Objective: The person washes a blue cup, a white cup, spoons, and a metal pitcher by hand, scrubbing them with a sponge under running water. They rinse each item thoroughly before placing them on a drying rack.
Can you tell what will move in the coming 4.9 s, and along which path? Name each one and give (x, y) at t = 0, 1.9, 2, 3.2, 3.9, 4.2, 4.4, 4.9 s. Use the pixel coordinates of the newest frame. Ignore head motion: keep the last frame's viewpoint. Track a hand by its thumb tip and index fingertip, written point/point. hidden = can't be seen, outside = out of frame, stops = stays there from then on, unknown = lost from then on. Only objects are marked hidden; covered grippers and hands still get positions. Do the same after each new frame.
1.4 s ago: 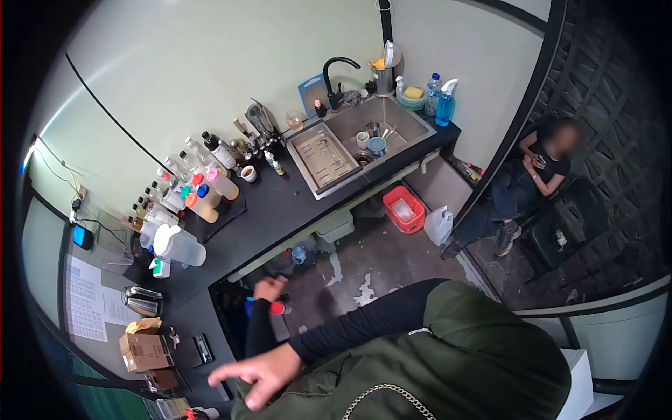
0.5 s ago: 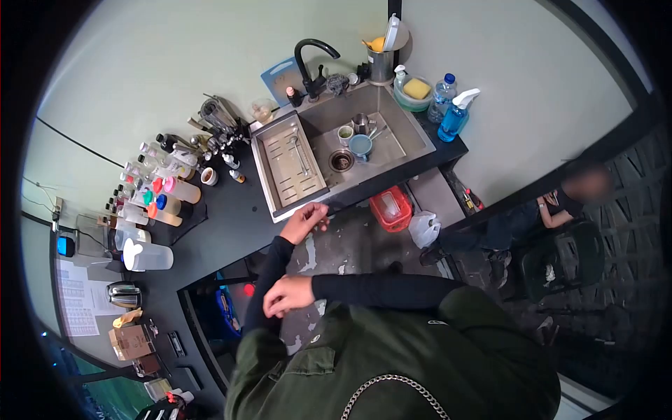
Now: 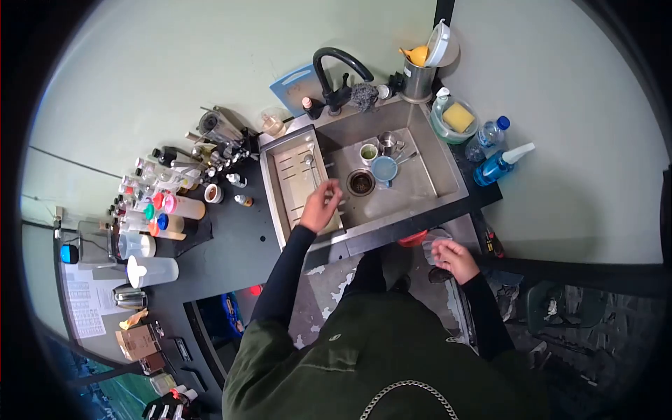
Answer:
yellow sponge: (458, 118) (458, 118) (458, 118) (458, 118) (428, 117) (429, 109) hidden hidden
metal spoon: (399, 148) hidden (386, 142) (410, 165) hidden hidden hidden hidden
left hand: (340, 194)/(336, 184) (396, 219)/(392, 210) (389, 183)/(392, 183) (405, 178)/(410, 178) (430, 114)/(439, 123) (429, 95)/(432, 105) (430, 90)/(437, 101) (438, 91)/(442, 99)
right hand: (440, 247)/(433, 246) (388, 145)/(386, 140) (391, 139)/(396, 145) (443, 123)/(449, 120) (438, 120)/(440, 114) (445, 89)/(445, 88) (442, 89)/(443, 89) (443, 83)/(442, 83)

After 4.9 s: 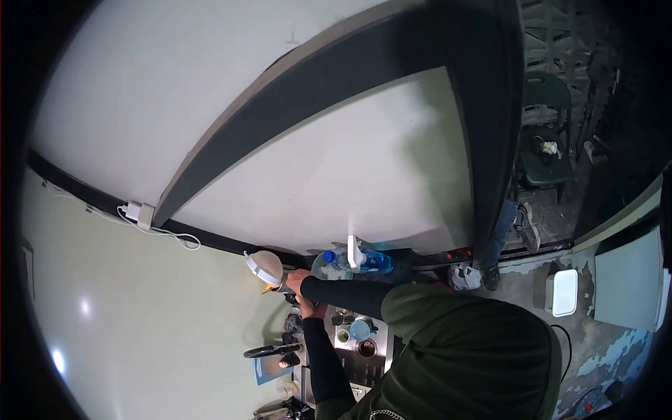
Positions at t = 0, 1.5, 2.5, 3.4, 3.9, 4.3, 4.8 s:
right hand: (292, 284)/(293, 282) (292, 283)/(294, 283) (303, 291)/(300, 281) (308, 292)/(304, 280) (328, 288)/(320, 274) (324, 286)/(317, 272) (327, 282)/(318, 267)

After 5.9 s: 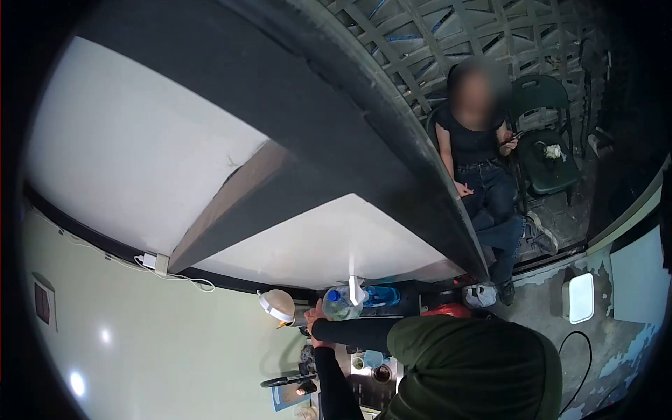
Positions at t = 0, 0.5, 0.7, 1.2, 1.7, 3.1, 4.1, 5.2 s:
yellow sponge: hidden hidden hidden (336, 340) (356, 369) (351, 370) (364, 353) (387, 329)
left hand: (311, 321)/(319, 312) (313, 322)/(321, 313) (313, 321)/(321, 314) (334, 340)/(343, 331) (349, 373)/(355, 368) (343, 371)/(350, 366) (360, 361)/(364, 355) (387, 348)/(391, 348)
right hand: (327, 310)/(319, 299) (320, 319)/(311, 307) (315, 324)/(311, 314) (347, 343)/(335, 336) (328, 346)/(324, 343) (314, 355)/(319, 358) (361, 356)/(365, 350) (386, 332)/(396, 317)

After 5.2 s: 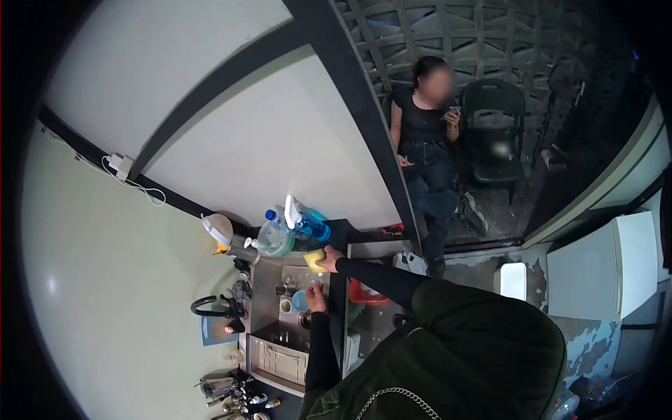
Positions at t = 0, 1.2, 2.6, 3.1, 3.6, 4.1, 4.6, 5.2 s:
yellow sponge: (315, 261) (301, 266) stops
left hand: (314, 283)/(318, 285) (325, 289)/(322, 294) stops
right hand: (315, 263)/(325, 252) (302, 270)/(309, 258) (305, 273)/(309, 267) stops

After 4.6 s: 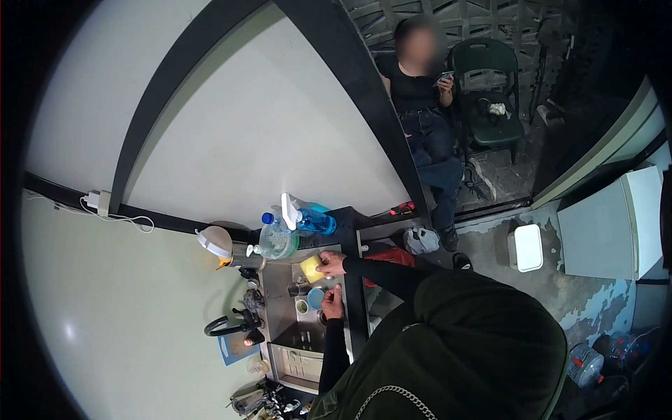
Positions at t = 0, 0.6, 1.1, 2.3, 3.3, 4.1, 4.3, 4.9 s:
blue cup: (316, 298) (316, 298) (316, 298) (316, 298) (312, 299) (324, 298) (312, 303) (297, 295)
yellow sponge: (313, 268) (312, 268) (313, 267) (312, 269) (310, 269) (310, 270) (307, 270) (294, 305)
left hand: (337, 286)/(339, 291) (336, 286)/(340, 294) (337, 286)/(339, 293) (336, 288)/(337, 292) (321, 293)/(309, 297) (305, 309)/(320, 296) (293, 316)/(305, 301) (305, 304)/(278, 310)
right hand: (317, 271)/(320, 263) (315, 269)/(318, 262) (316, 270)/(318, 263) (317, 270)/(318, 262) (316, 268)/(315, 262) (316, 268)/(315, 262) (312, 269)/(310, 265) (296, 306)/(292, 303)

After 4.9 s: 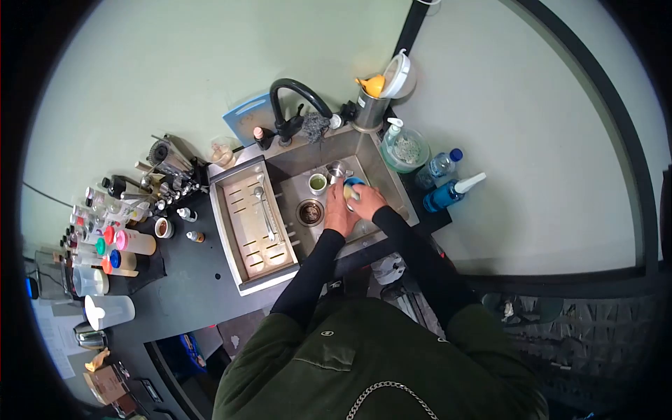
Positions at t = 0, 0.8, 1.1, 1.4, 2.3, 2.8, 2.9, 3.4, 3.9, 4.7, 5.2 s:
blue cup: (354, 188) (349, 197) (348, 205) (343, 189) (342, 192) (345, 209) (344, 210) (348, 194) (356, 206) (290, 193) (296, 178)
yellow sponge: (350, 193) (358, 207) (352, 197) (346, 184) (344, 192) (343, 200) (344, 201) (368, 178) (370, 186) (376, 204) (377, 205)
left hand: (362, 210)/(344, 179) (361, 215)/(340, 180) (358, 225)/(351, 186) (354, 208)/(339, 171) (359, 210)/(342, 179) (358, 223)/(344, 190) (358, 222)/(341, 191) (347, 189)/(346, 188) (352, 204)/(353, 195) (288, 194)/(291, 196) (330, 189)/(307, 173)
right hand: (351, 197)/(351, 189) (356, 206)/(356, 200) (357, 207)/(356, 203) (346, 196)/(342, 188) (344, 196)/(341, 185) (350, 211)/(346, 203) (349, 206)/(351, 193) (367, 191)/(373, 176) (377, 181)/(362, 182) (387, 199)/(377, 199) (387, 202)/(376, 202)

